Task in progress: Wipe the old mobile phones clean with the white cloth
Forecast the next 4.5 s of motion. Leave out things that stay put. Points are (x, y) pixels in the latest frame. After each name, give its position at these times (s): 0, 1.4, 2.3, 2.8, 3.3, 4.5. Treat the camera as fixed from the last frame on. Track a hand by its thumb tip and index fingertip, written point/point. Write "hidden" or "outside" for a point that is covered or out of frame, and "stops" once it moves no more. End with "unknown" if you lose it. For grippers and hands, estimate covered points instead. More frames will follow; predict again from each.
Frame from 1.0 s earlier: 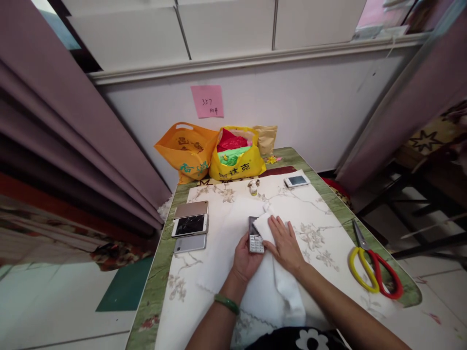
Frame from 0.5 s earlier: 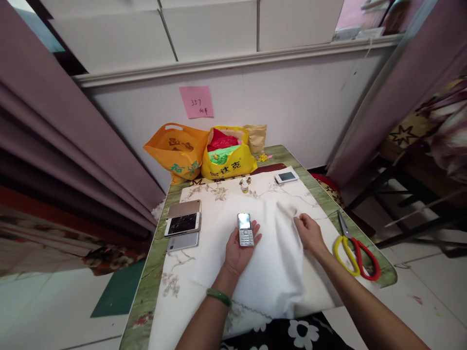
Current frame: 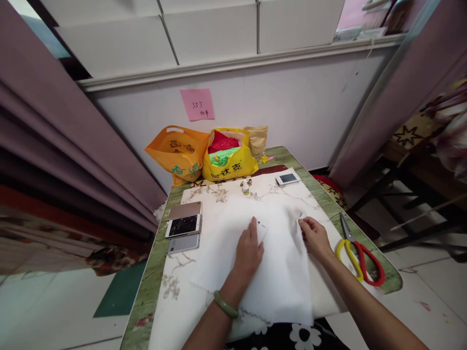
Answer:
silver keypad phone: (259, 232) (245, 250) (247, 243) (251, 240) (251, 241) (250, 232)
white cloth: (261, 264) (247, 268) (250, 264) stops
left hand: (259, 242)/(254, 219) (249, 252)/(244, 246) (246, 252)/(245, 245) (247, 252)/(247, 246) (247, 251)/(246, 244) (244, 247)/(240, 236)
right hand: (298, 220)/(301, 227) (246, 242)/(248, 242) (257, 227)/(256, 225) (262, 221)/(264, 225) (263, 220)/(263, 223) (280, 215)/(278, 219)

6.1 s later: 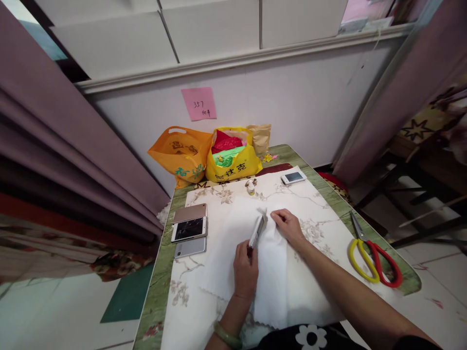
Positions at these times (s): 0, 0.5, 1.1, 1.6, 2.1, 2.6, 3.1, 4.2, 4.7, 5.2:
silver keypad phone: (256, 232) (249, 251) (256, 236) (255, 234) (257, 239) (256, 238) (265, 230) (270, 237) (261, 232) (246, 240)
left hand: (253, 250)/(254, 242) (252, 253)/(255, 248) (253, 251)/(255, 246) (253, 240)/(253, 235) (256, 239)/(261, 239) (252, 245)/(254, 240) (257, 241)/(258, 238) (270, 251)/(262, 236) (256, 243)/(248, 226) (254, 243)/(239, 225)
right hand: (273, 214)/(271, 216) (253, 237)/(252, 239) (264, 214)/(265, 220) (288, 214)/(286, 219) (261, 229)/(264, 216) (272, 221)/(271, 229) (298, 209)/(292, 210) unknown

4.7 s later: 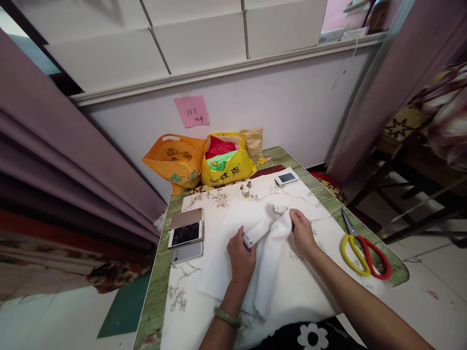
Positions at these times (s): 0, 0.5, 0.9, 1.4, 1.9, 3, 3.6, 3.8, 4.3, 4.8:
silver keypad phone: (256, 233) (242, 242) (250, 242) (249, 239) (255, 240) hidden (257, 237) (260, 236) (257, 237) (254, 243)
white cloth: (259, 262) (253, 274) (252, 270) (259, 272) (262, 276) (257, 280) (262, 275) (263, 274) (262, 273) (266, 280)
left hand: (251, 244)/(243, 228) (249, 245)/(234, 227) (251, 245)/(248, 233) (249, 247)/(244, 232) (258, 250)/(246, 230) (256, 248)/(240, 227) (258, 249)/(246, 231) (257, 247)/(251, 238) (257, 247)/(248, 233) (262, 246)/(240, 225)
right hand: (288, 213)/(286, 216) (250, 247)/(246, 233) (262, 280)/(254, 270) (301, 300)/(308, 299) (274, 238)/(275, 239) (254, 263)/(249, 236) (272, 228)/(268, 217) (279, 226)/(275, 218) (270, 230)/(266, 220) (280, 229)/(275, 223)

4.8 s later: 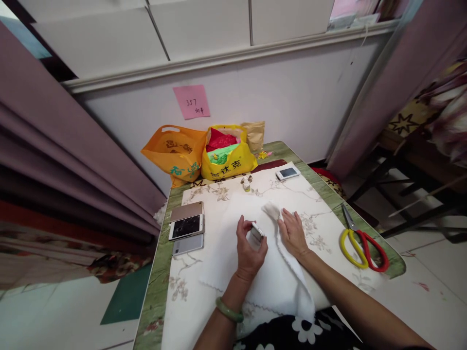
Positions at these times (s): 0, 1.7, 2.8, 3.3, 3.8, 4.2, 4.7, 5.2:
white cloth: (266, 271) (259, 269) (272, 258) (258, 261) (254, 268) (260, 269) (253, 280) (260, 273)
left hand: (263, 239)/(241, 218) (245, 228)/(252, 223) (247, 229)/(253, 222) (245, 229)/(258, 231) unknown
right hand: (280, 222)/(276, 216) (247, 249)/(242, 224) (310, 212)/(309, 211) (258, 233)/(253, 223) (232, 243)/(231, 220) (244, 225)/(245, 206) (247, 274)/(238, 240) (253, 230)/(248, 216)

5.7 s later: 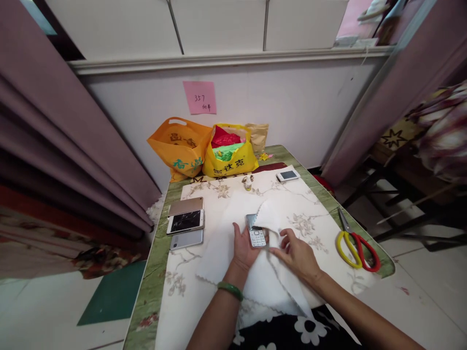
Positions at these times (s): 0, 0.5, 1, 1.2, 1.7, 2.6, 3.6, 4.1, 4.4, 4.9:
silver keypad phone: (255, 231) (257, 234) (258, 237) (257, 237) hidden hidden (270, 236) (264, 234) (265, 235) (253, 253)
white cloth: (263, 271) (267, 273) (272, 276) (272, 277) (262, 279) (264, 289) (266, 278) (270, 269) (272, 265) (270, 277)
left hand: (237, 222)/(256, 217) (239, 225)/(257, 219) (240, 228)/(258, 222) (239, 229)/(258, 223) (245, 234)/(251, 222) (238, 231)/(255, 230) (283, 247)/(274, 229) (274, 243)/(261, 223) (273, 245)/(256, 222) (260, 253)/(246, 232)
right hand: (273, 248)/(280, 238) (299, 254)/(301, 254) (285, 236)/(281, 231) (282, 226)/(283, 232) (240, 247)/(237, 227) (251, 260)/(245, 237) (274, 221)/(266, 222) unknown

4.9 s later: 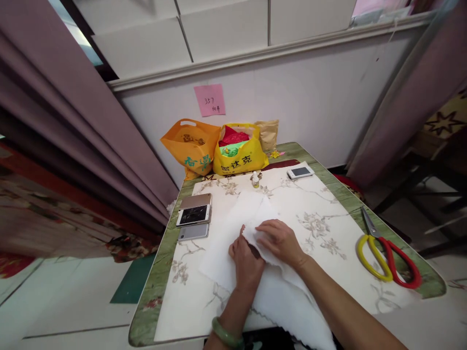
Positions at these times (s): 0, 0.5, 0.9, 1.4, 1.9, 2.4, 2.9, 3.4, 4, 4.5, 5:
silver keypad phone: (253, 249) (251, 244) (256, 243) (252, 248) (256, 244) (259, 239) (261, 237) (262, 235) (251, 247) (258, 240) (252, 246)
white cloth: (269, 275) (267, 276) (267, 276) (266, 280) (266, 275) (266, 270) (266, 266) (266, 266) (265, 278) stops
right hand: (259, 239)/(254, 229) (260, 245)/(251, 236) (266, 235)/(257, 228) (266, 242)/(256, 231) (269, 239)/(261, 227) (271, 236)/(265, 224) (275, 224)/(270, 216) (281, 228)/(278, 224) (260, 244)/(251, 236) (259, 232)/(257, 230) (265, 238)/(258, 230)

